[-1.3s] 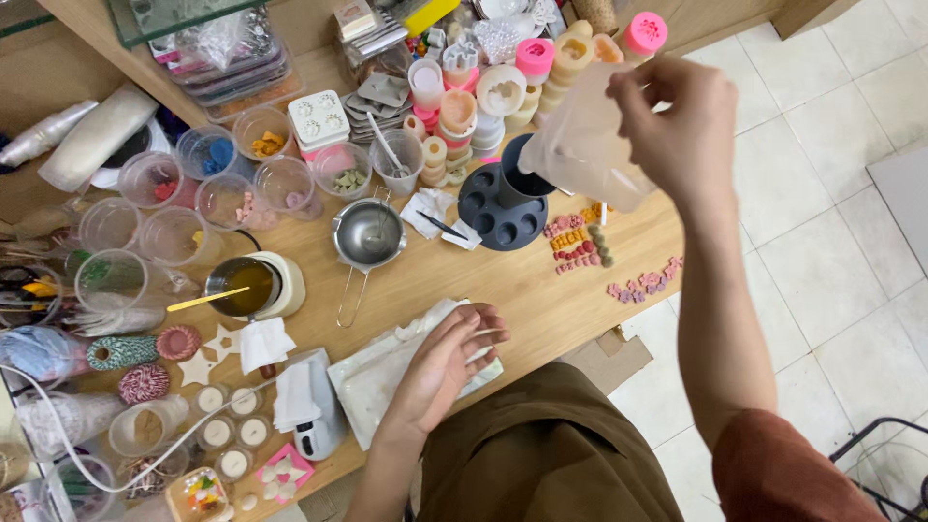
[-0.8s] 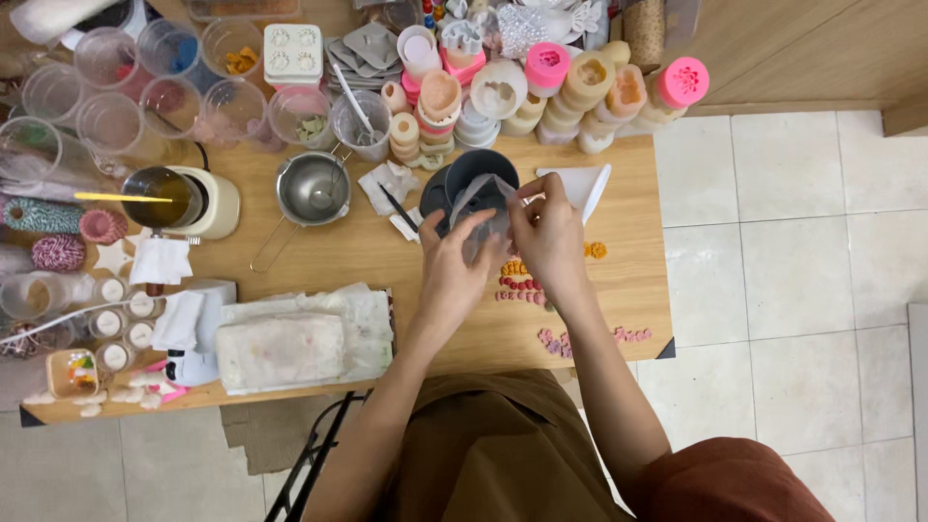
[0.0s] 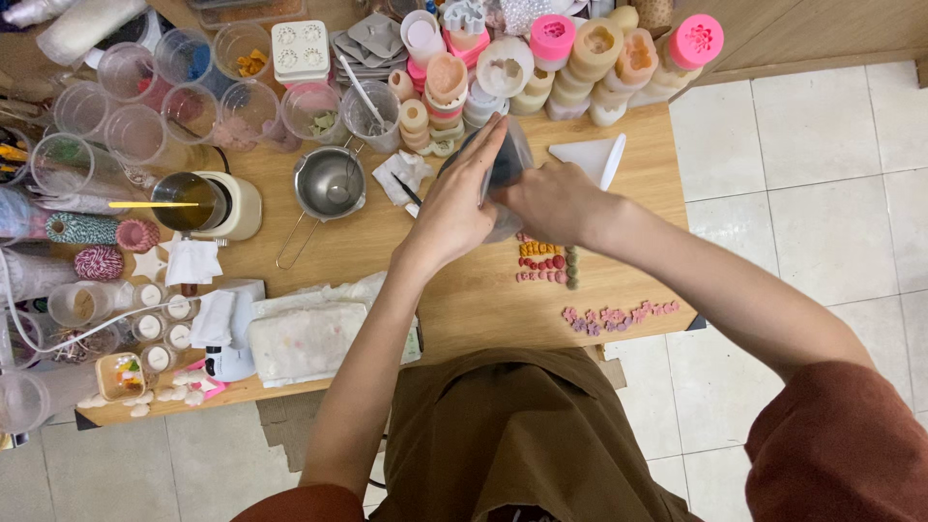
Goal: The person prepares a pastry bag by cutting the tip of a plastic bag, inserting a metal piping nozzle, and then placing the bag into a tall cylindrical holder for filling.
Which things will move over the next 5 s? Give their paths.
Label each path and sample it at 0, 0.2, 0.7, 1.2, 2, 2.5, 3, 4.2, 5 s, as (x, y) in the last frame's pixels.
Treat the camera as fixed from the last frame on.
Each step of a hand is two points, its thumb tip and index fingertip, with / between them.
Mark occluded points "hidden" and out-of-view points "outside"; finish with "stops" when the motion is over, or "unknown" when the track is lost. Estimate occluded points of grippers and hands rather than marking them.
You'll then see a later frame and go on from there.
clear plastic pastry bag: (503, 181) (498, 166) (488, 163) (498, 178) (496, 172) (501, 167) (504, 159) (500, 156) (511, 147)
left hand: (479, 206)/(503, 116) (479, 184)/(497, 103) (453, 165)/(478, 122) (467, 196)/(491, 134) (470, 190)/(466, 119) (474, 181)/(459, 118) (491, 186)/(464, 150) (460, 163)/(456, 160) (497, 200)/(507, 164)
right hand: (531, 221)/(518, 198) (527, 185)/(499, 183) (507, 175)/(525, 175) (516, 198)/(523, 153) (528, 175)/(536, 144) (538, 160)/(545, 143) (538, 156)/(538, 125) (541, 125)/(543, 124) (548, 144)/(550, 124)

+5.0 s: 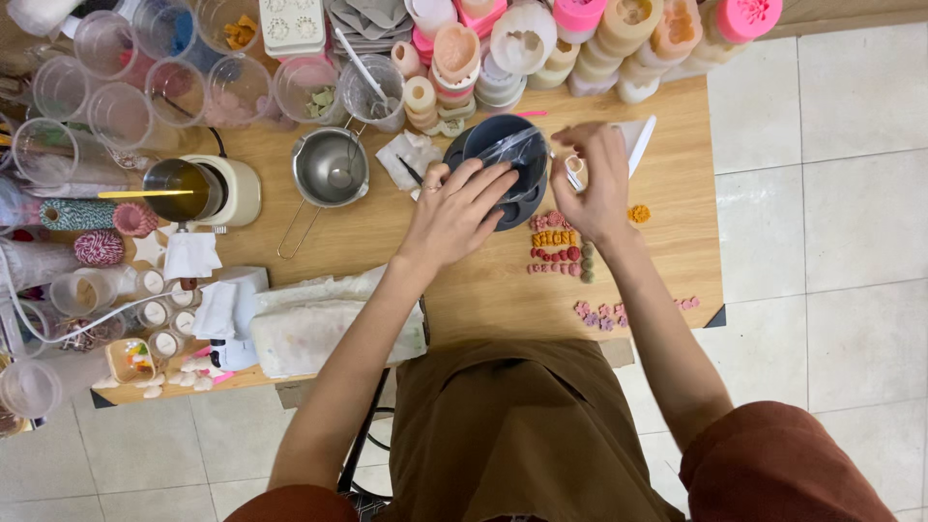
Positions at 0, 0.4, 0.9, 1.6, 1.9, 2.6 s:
clear plastic pastry bag: (513, 157) (512, 160) (498, 176) stops
left hand: (498, 212)/(509, 177) (484, 212)/(497, 197) (481, 262)/(492, 230) (342, 407)/(333, 402) (143, 396)/(132, 388) (212, 248)/(206, 248)
right hand: (553, 156)/(555, 135) (536, 217)/(528, 188) (550, 230)/(536, 201) (401, 331)/(392, 325) (250, 338)/(244, 324) (310, 226)/(323, 227)

